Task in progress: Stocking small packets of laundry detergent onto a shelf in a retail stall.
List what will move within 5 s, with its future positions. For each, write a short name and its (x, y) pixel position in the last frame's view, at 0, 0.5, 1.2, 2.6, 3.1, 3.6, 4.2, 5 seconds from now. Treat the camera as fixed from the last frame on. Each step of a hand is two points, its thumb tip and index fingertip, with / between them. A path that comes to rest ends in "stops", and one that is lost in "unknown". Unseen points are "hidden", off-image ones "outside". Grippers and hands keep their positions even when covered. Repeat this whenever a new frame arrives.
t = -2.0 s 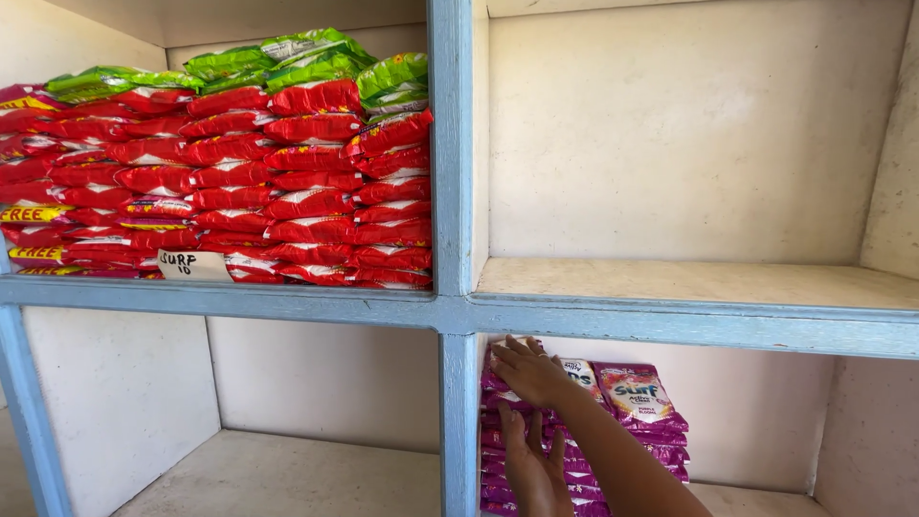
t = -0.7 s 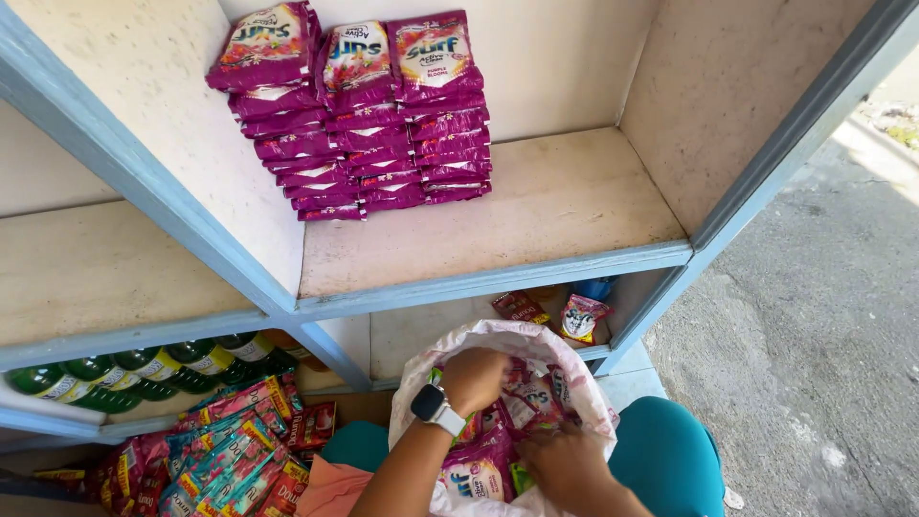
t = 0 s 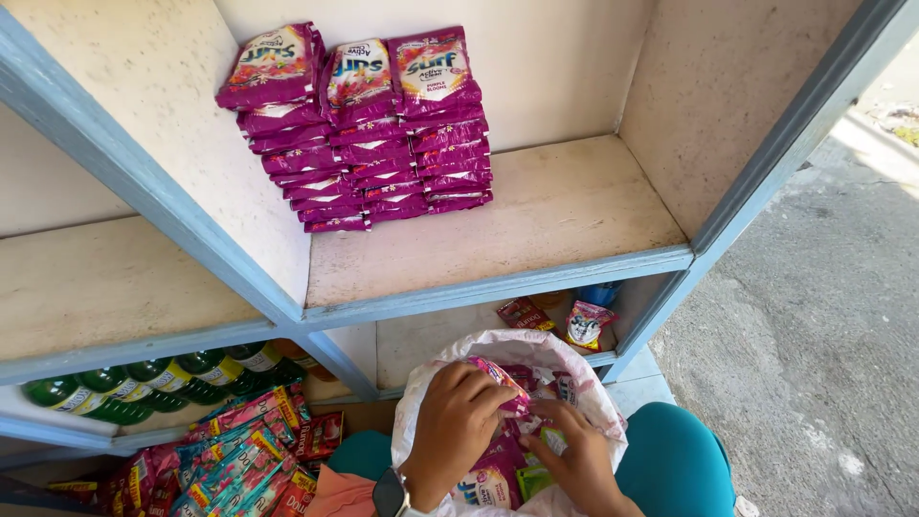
purple Surf detergent packet: (500, 385) (509, 437) (480, 413) (519, 452) (523, 433) (445, 298) (281, 14) (287, 27)
left hand: (496, 412)/(513, 396) (523, 460)/(512, 436) (473, 425)/(459, 387) (506, 467)/(511, 411) (508, 457)/(491, 383) unknown
right hand: (521, 444)/(532, 414) (524, 454)/(532, 439) (499, 452)/(504, 416) (562, 422)/(516, 419) (550, 419)/(529, 401) unknown

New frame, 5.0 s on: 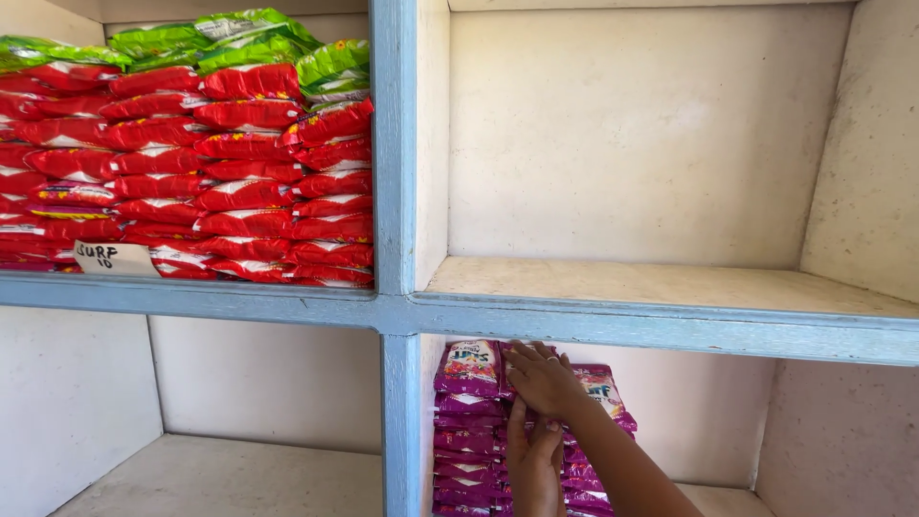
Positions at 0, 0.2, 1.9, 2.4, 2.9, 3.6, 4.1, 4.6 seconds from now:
left hand: (554, 427)/(524, 397) (552, 430)/(539, 404) outside outside outside outside outside outside

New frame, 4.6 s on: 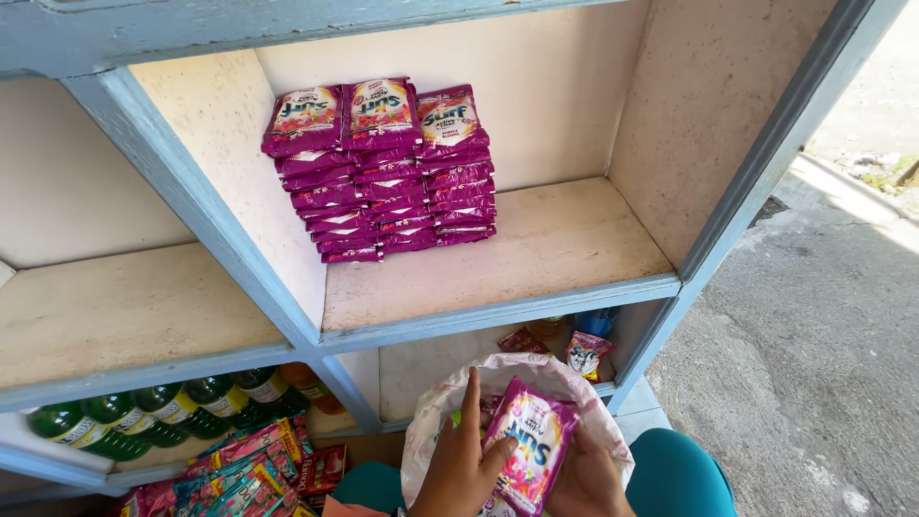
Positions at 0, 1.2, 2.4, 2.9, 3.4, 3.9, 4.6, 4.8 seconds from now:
purple Surf detergent packet: (527, 444) (505, 292) (442, 96) (443, 101) (443, 105) (431, 84) (445, 109) (445, 109)
left hand: (516, 440)/(475, 372) (491, 316)/(480, 264) (409, 84)/(390, 46) (456, 81)/(443, 55) (457, 84)/(450, 62) (463, 72)/(447, 49) (518, 427)/(524, 423) (525, 450)/(524, 448)
right hand: (570, 418)/(531, 405) (526, 314)/(520, 261) (451, 67)/(450, 80) (485, 54)/(460, 79) (483, 57)/(449, 78) (547, 96)/(508, 106) outside/(543, 516) outside

